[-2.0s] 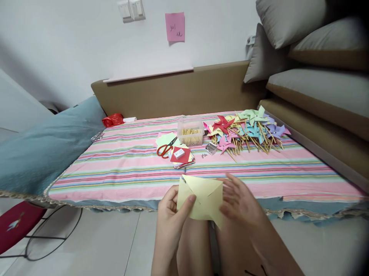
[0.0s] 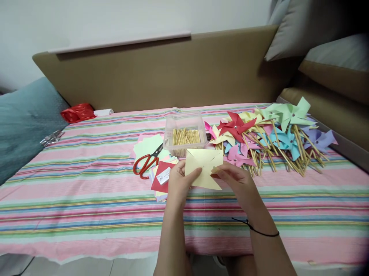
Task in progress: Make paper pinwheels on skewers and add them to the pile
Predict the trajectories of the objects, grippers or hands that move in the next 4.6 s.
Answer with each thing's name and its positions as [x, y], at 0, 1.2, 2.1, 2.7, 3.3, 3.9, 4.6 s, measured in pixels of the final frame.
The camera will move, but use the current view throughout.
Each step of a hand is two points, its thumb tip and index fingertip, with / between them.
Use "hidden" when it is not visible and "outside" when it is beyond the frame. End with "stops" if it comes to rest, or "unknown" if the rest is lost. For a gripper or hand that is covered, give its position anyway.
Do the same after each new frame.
yellow pinwheel paper: [204, 167] [203, 168] [203, 178] [206, 191] [209, 193] [207, 193] [210, 183]
left hand: [204, 168]/[198, 161] [206, 165]/[199, 159] [196, 162]/[188, 159] [202, 172]/[198, 168] [207, 181]/[201, 170] [206, 181]/[199, 170] [203, 168]/[191, 157]
right hand: [216, 170]/[213, 172] [210, 166]/[225, 150] [208, 173]/[218, 154] [207, 181]/[212, 160] [208, 183]/[211, 161] [207, 185]/[210, 162] [211, 177]/[218, 159]

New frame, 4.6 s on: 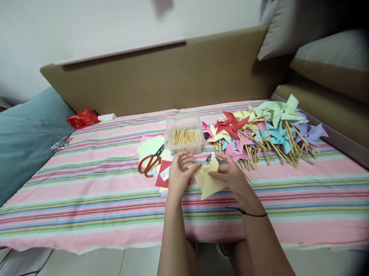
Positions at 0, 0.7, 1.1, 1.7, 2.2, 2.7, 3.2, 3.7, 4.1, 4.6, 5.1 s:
yellow pinwheel paper: [208, 176] [205, 171] [205, 172] [205, 170] [207, 170] [208, 167] [208, 167] [208, 166] [208, 166] [207, 167] [206, 170]
left hand: [200, 164]/[190, 155] [207, 164]/[191, 156] [208, 164]/[192, 156] [207, 164]/[192, 155] [199, 162]/[188, 156] [201, 160]/[194, 156] [207, 163]/[195, 158] [209, 163]/[196, 158] [209, 162]/[193, 158] [207, 161]/[191, 159] [207, 167]/[192, 158]
right hand: [208, 171]/[215, 155] [207, 167]/[217, 153] [207, 167]/[217, 152] [207, 166]/[218, 151] [211, 165]/[220, 153] [211, 164]/[221, 152] [210, 164]/[223, 151] [211, 163]/[223, 151] [210, 164]/[222, 151] [210, 162]/[219, 150] [207, 167]/[218, 151]

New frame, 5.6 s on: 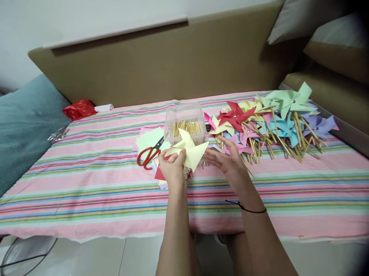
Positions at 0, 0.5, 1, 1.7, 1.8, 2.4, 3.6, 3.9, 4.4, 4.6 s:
yellow pinwheel paper: [188, 150] [194, 150] [197, 151] [202, 149] [202, 149] [203, 148] [210, 162] [207, 164] [205, 157] [205, 157]
left hand: [185, 148]/[169, 149] [192, 150]/[174, 151] [197, 152]/[179, 152] [201, 151]/[182, 150] [201, 151]/[182, 150] [202, 151]/[183, 151] [202, 161]/[192, 155] [207, 165]/[193, 156] [205, 159]/[187, 152] [205, 158]/[187, 152]
right hand: [217, 154]/[216, 139] [204, 158]/[205, 158] [202, 155]/[206, 155] [205, 153]/[210, 156] [205, 153]/[210, 156] [207, 153]/[227, 146] [211, 163]/[222, 145] [206, 166]/[217, 146] [206, 160]/[218, 145] [205, 159]/[219, 144]

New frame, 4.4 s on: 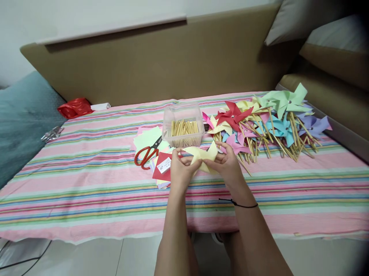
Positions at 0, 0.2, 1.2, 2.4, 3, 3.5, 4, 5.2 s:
yellow pinwheel paper: [203, 156] [204, 156] [191, 157] [188, 155] [192, 153] stops
left hand: [203, 158]/[185, 152] [203, 158]/[185, 152] [191, 157]/[173, 150] [185, 154]/[166, 151] [192, 155]/[174, 150] [197, 155]/[178, 149] stops
right hand: [204, 160]/[216, 144] [203, 159]/[217, 143] [209, 153]/[217, 145] [208, 153]/[209, 152] [199, 157]/[199, 156] stops

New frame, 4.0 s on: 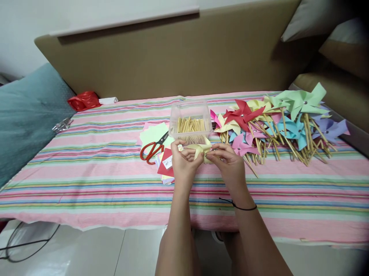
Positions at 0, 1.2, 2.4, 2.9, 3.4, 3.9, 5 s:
yellow pinwheel paper: [201, 150] [202, 149] [203, 149] [208, 150] [210, 152] [211, 152] [216, 152]
left hand: [205, 152]/[185, 144] [204, 152]/[185, 144] [204, 153]/[186, 144] [206, 154]/[186, 144] [207, 154]/[187, 144] [207, 156]/[188, 145] [212, 158]/[194, 143]
right hand: [208, 154]/[207, 153] [209, 154]/[207, 154] [208, 153]/[207, 154] [208, 154]/[222, 146] [210, 155]/[226, 139] stops

